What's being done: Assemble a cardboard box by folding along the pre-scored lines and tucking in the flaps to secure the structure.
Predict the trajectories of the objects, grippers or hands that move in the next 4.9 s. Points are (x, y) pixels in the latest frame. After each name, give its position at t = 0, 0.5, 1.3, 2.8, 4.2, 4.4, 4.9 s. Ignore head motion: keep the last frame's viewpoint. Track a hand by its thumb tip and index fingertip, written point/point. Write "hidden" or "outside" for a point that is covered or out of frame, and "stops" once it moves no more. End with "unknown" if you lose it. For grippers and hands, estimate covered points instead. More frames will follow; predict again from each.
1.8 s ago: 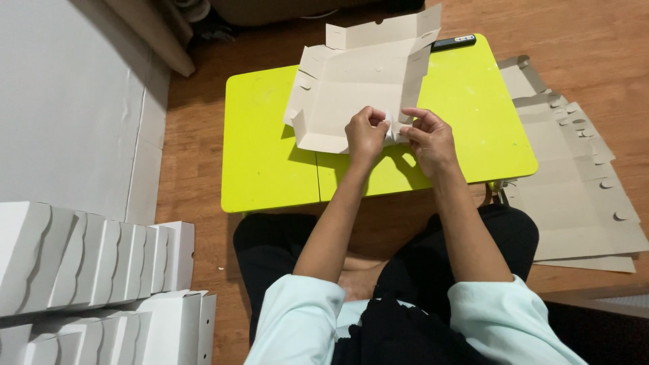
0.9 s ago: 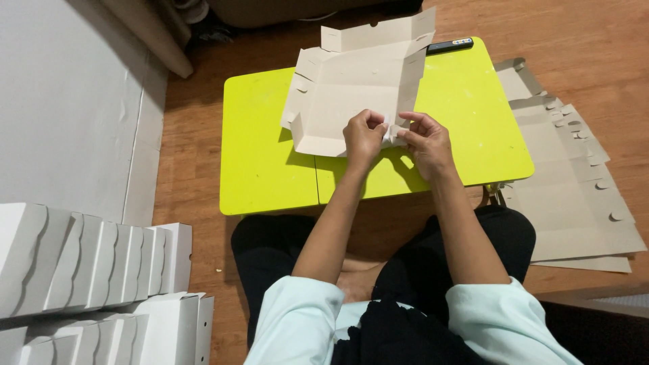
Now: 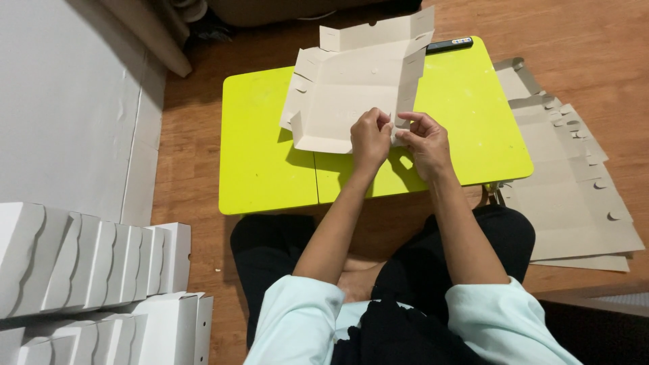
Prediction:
left hand: (391, 126)/(388, 123) (388, 125)/(386, 121) (387, 127)/(388, 123) (398, 123)/(395, 119) (396, 136)/(391, 87) (368, 120)/(368, 77) (324, 99)/(321, 102)
right hand: (394, 136)/(400, 114) (396, 134)/(402, 113) (397, 133)/(404, 115) (401, 127)/(400, 122) (404, 117)/(409, 108) (409, 121)/(410, 109) (431, 112)/(427, 102)

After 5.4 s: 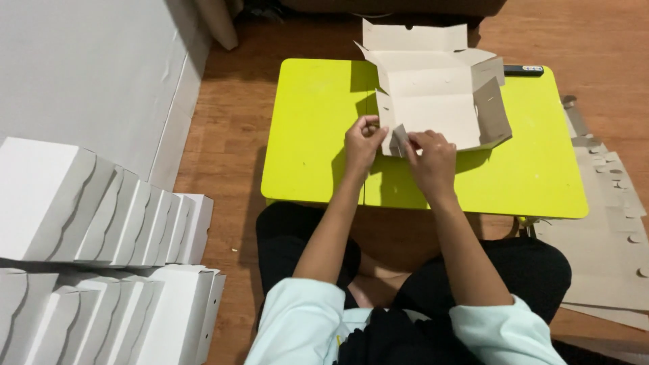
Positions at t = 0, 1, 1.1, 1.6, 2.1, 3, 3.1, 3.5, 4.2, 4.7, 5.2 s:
beige cardboard box blank with flaps: (433, 87) (425, 85) (423, 86) (419, 85) (416, 82) (413, 83) (412, 83) stops
left hand: (389, 131)/(383, 120) (405, 154)/(392, 130) (408, 154)/(392, 132) (404, 148)/(387, 127) (405, 147)/(382, 121) (399, 144)/(374, 122) (399, 143)/(374, 122) (397, 142)/(372, 123) (397, 141)/(374, 123) (397, 141)/(377, 123) (400, 141)/(387, 131)
right hand: (405, 143)/(405, 139) (421, 151)/(423, 128) (420, 153)/(422, 130) (415, 139)/(408, 131) (416, 144)/(408, 131) (410, 143)/(406, 135) (410, 142)/(405, 134) (407, 142)/(402, 135) (409, 142)/(403, 135) (410, 143)/(403, 138) (410, 142)/(406, 129)

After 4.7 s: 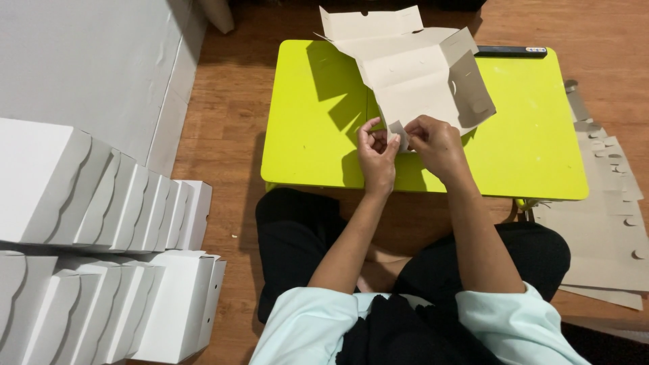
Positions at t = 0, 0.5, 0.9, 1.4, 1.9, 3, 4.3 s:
left hand: (400, 138)/(378, 119) (402, 137)/(389, 127) (398, 131)/(387, 123) (404, 126)/(400, 128) (406, 133)/(399, 134) (410, 132)/(405, 136) (331, 105)/(320, 101)
right hand: (412, 139)/(405, 134) (412, 139)/(408, 125) (411, 132)/(408, 118) (419, 130)/(413, 119) (419, 131)/(414, 120) (418, 129)/(412, 120) (483, 90)/(474, 78)

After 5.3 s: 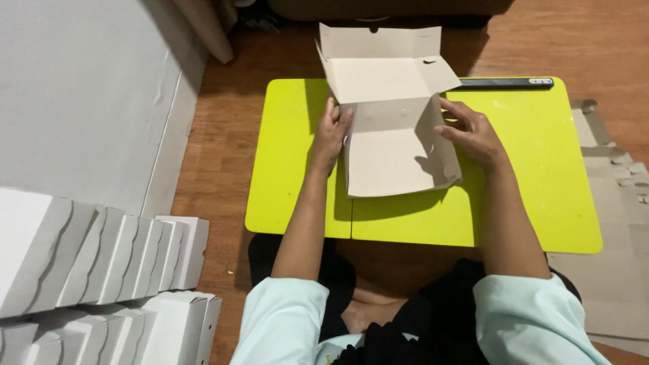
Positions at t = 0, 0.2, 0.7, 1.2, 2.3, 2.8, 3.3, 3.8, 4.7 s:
beige cardboard box blank with flaps: (390, 114) (393, 114) (403, 115) (414, 113) (435, 106) (440, 100) (427, 106) (421, 110) (429, 115)
left hand: (352, 110)/(330, 98) (359, 111)/(326, 98) (360, 115)/(313, 86) (376, 111)/(328, 72) (375, 133)/(391, 124) (396, 110)/(408, 94) (381, 102)/(388, 91) (504, 81)/(496, 76) (462, 105)/(468, 97)
right hand: (434, 133)/(437, 100) (442, 130)/(442, 99) (487, 103)/(485, 92) (387, 168)/(380, 157) (498, 96)/(500, 93) (476, 119)/(482, 105) (481, 122)/(484, 105) (481, 122)/(485, 105) (500, 117)/(501, 106)

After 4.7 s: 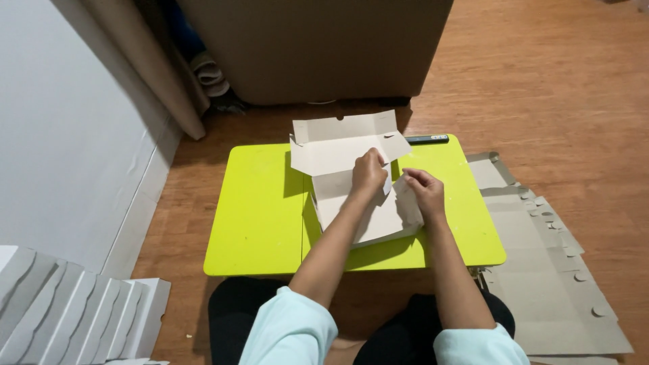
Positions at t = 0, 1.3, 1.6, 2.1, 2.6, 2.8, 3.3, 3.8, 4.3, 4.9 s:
beige cardboard box blank with flaps: (352, 179) (358, 173) (367, 161) stops
left hand: (377, 171)/(380, 165) (387, 174)/(390, 169) (402, 171)/(400, 170) (392, 174)/(391, 173) (394, 177)/(394, 173) (394, 178)/(395, 173) (393, 178)/(396, 175) (390, 173)/(392, 169) (391, 176)/(393, 175) (393, 178)/(395, 173)

